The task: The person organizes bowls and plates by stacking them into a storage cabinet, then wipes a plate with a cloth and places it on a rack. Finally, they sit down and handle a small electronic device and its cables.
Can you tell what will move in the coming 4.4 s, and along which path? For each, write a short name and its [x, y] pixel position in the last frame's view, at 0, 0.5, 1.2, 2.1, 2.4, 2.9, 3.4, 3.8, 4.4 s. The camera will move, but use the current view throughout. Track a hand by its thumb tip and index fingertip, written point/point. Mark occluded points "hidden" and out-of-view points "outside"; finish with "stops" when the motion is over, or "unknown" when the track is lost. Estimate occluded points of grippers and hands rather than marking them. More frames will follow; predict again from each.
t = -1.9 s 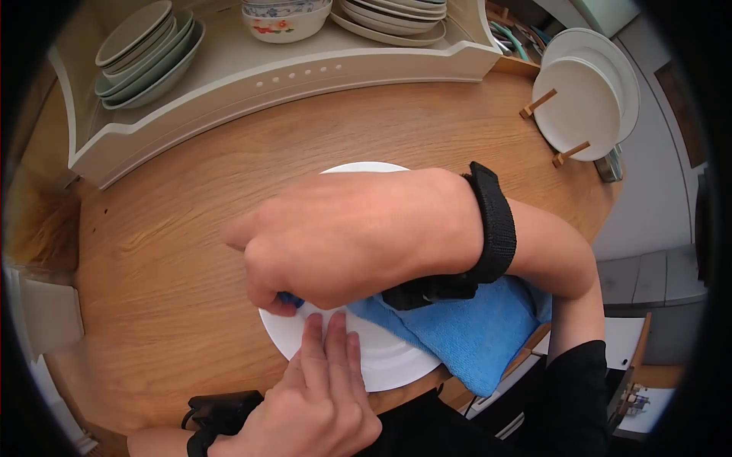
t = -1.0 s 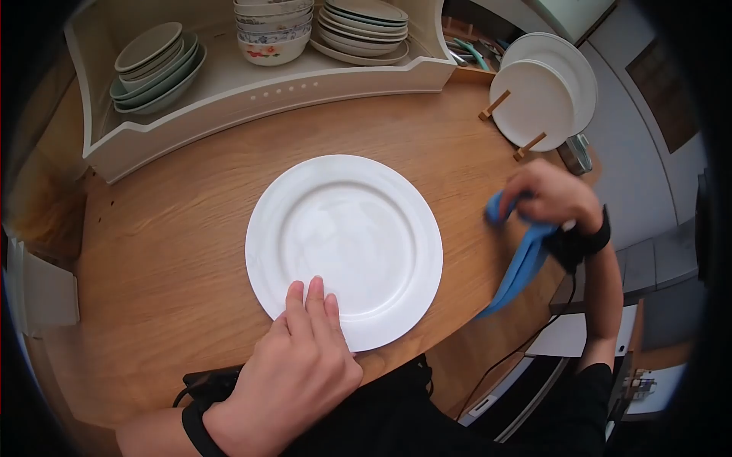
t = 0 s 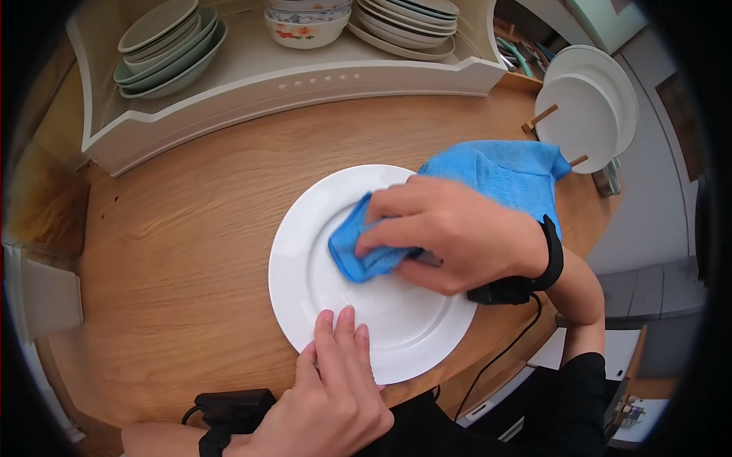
blue cleaning cloth: [469, 183] [504, 224] [487, 185] [511, 239] [506, 189] [513, 222] [525, 249] [506, 198] [503, 235]
large white plate: [374, 272] [381, 278] [375, 286] [377, 282] [375, 280] [378, 278] [388, 283] [382, 281] [385, 278]
left hand: [359, 372]/[348, 331] [352, 383]/[354, 330] [364, 400]/[366, 353] [349, 400]/[346, 377] [368, 392]/[360, 360] [363, 400]/[356, 366] [363, 401]/[365, 363] [370, 405]/[369, 371] [375, 409]/[370, 373]
right hand: [404, 261]/[371, 247] [428, 324]/[416, 312] [381, 213]/[380, 203] [424, 326]/[379, 311] [414, 242]/[358, 235] [436, 315]/[387, 291] [459, 356]/[419, 337] [421, 267]/[375, 269] [410, 326]/[363, 307]

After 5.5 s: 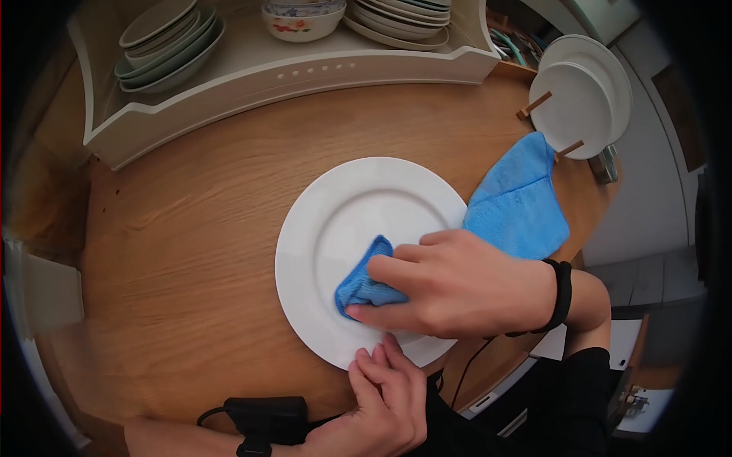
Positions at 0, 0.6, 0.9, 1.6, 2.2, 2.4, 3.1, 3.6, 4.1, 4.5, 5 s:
blue cleaning cloth: [503, 217] [529, 171] [541, 205] [495, 202] [510, 186] [531, 184] [535, 228] [461, 187] [408, 172] [464, 153] [477, 209]
large white plate: [379, 263] [380, 259] [386, 262] [366, 264] [361, 260] [367, 262] [371, 264] [359, 258] [357, 257] [358, 254] [368, 261]
left hand: [377, 374]/[385, 342] [367, 359]/[389, 335] [371, 360]/[389, 335] [372, 355]/[381, 352] [356, 349]/[364, 349] [351, 356]/[358, 353] [355, 363]/[356, 348] [362, 366]/[363, 347] [352, 353]/[364, 341] [351, 350]/[365, 341] [354, 358]/[358, 350]
right hand: [405, 312]/[359, 305] [446, 216]/[411, 200] [483, 272]/[460, 249] [378, 284]/[333, 276] [402, 204]/[364, 154] [444, 204]/[427, 157] [497, 320]/[437, 314] [422, 153]/[382, 172] [325, 193]/[319, 191] [315, 236]/[311, 230] [411, 181]/[408, 168]

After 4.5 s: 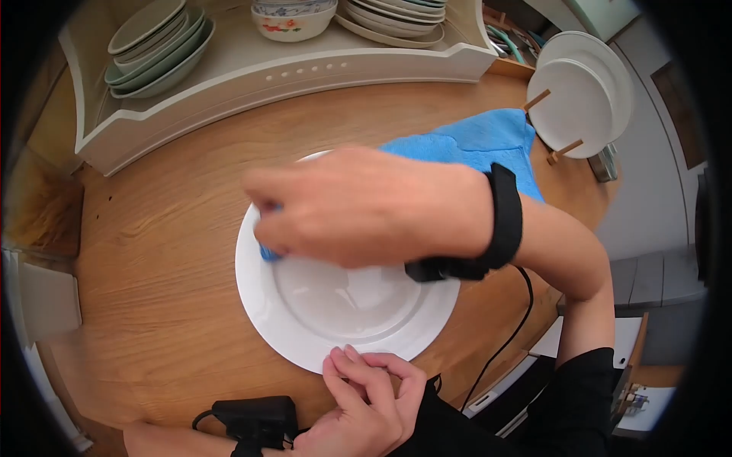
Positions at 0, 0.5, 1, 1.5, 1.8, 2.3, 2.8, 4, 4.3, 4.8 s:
blue cleaning cloth: [457, 154] [472, 212] [531, 226] [498, 227] [459, 179] [480, 174] [522, 188] [482, 205] [441, 214] [484, 191]
large white plate: [348, 260] [358, 268] [363, 268] [352, 262] [347, 259] [350, 258] [364, 263] [350, 262] [347, 259] [361, 247]
left hand: [341, 359]/[355, 349] [344, 367]/[348, 359] [344, 368]/[344, 359] [342, 360]/[351, 347] [352, 360]/[351, 351] [354, 357]/[350, 350] [339, 363]/[344, 349] [343, 350]/[348, 348] [342, 348]/[347, 348] [355, 347]/[353, 348]
right hand: [303, 242]/[299, 236] [403, 184]/[399, 170] [478, 339]/[459, 329] [460, 188]/[444, 176] [352, 257]/[332, 245] [386, 241]/[349, 226] [461, 256]/[423, 226] [382, 277]/[321, 267] [395, 230]/[338, 209] [410, 279]/[363, 265]

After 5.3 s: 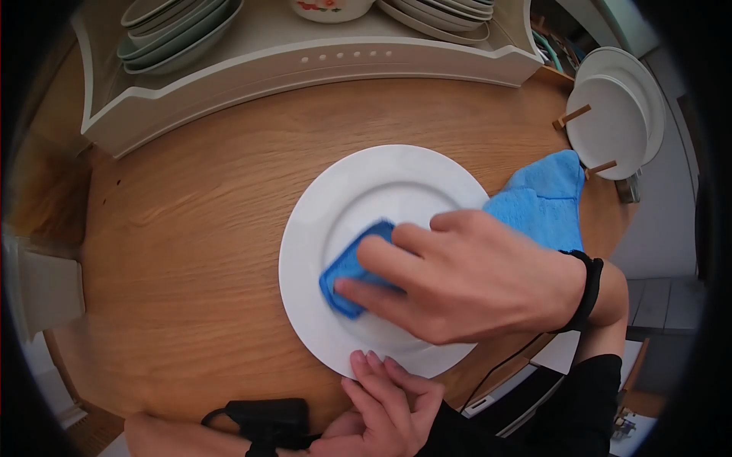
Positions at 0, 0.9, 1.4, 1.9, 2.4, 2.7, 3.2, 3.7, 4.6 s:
blue cleaning cloth: [515, 215] [483, 199] [505, 187] [536, 192] [542, 201] [541, 204] [535, 205] [525, 222] [567, 231]
left hand: [374, 367]/[377, 366] [375, 366]/[374, 365] [381, 362]/[375, 362] [381, 364]/[373, 361] [380, 361]/[374, 362] [379, 361]/[373, 362] [374, 360]/[371, 359] [376, 359]/[374, 359] [354, 362]/[362, 356]
right hand: [402, 294]/[367, 273] [481, 159]/[443, 127] [460, 195]/[420, 177] [440, 233]/[431, 213] [427, 232]/[434, 209] [424, 249]/[421, 227] [435, 277]/[411, 258] [439, 330]/[396, 317] [505, 305]/[486, 279]

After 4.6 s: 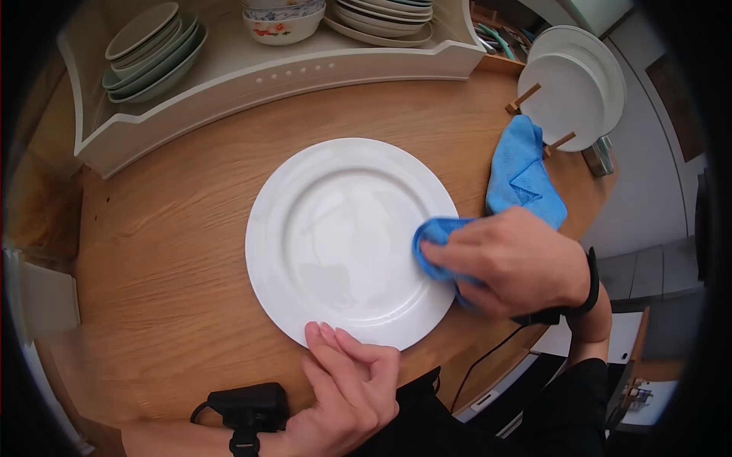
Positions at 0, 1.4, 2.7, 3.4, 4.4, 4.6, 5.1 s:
blue cleaning cloth: [515, 194] [545, 204] [503, 154] [527, 172] [524, 193] [517, 212] [494, 166]
large white plate: [352, 244] [361, 249] [361, 250] [364, 252] [404, 271] [397, 268] [382, 264]
left hand: [322, 340]/[328, 333] [326, 194]/[277, 197] [317, 202]/[275, 189] [322, 200]/[270, 196] [383, 371]/[365, 343] [388, 373]/[368, 342] [362, 370]/[358, 341]
right hand: [465, 275]/[441, 252] [452, 248]/[441, 229] [379, 171]/[361, 176] [414, 192]/[417, 183] [399, 251]/[406, 238] [395, 329]/[396, 307] [380, 200]/[381, 191]

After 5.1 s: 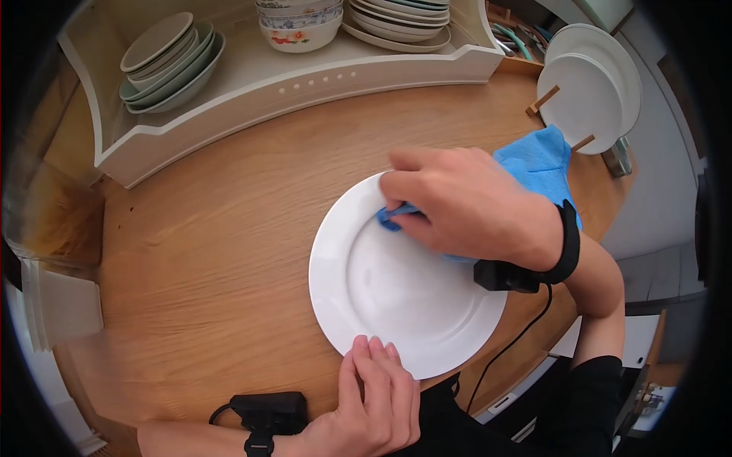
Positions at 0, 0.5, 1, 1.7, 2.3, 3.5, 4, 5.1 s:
blue cleaning cloth: [517, 177] [551, 210] [548, 229] [474, 216] [516, 175] [555, 279] [519, 218] [548, 200]
left hand: [386, 376]/[384, 348] [386, 377]/[384, 349] [383, 379]/[386, 349] [368, 369]/[381, 346] [375, 379]/[382, 347] [387, 381]/[389, 351] [376, 377]/[387, 346] [376, 368]/[375, 345]
right hand: [407, 211]/[407, 202] [486, 318]/[487, 304] [465, 321]/[449, 316] [359, 335]/[337, 327] [385, 192]/[370, 187] [461, 389]/[427, 376] [492, 208]/[464, 208] [461, 242]/[446, 229]

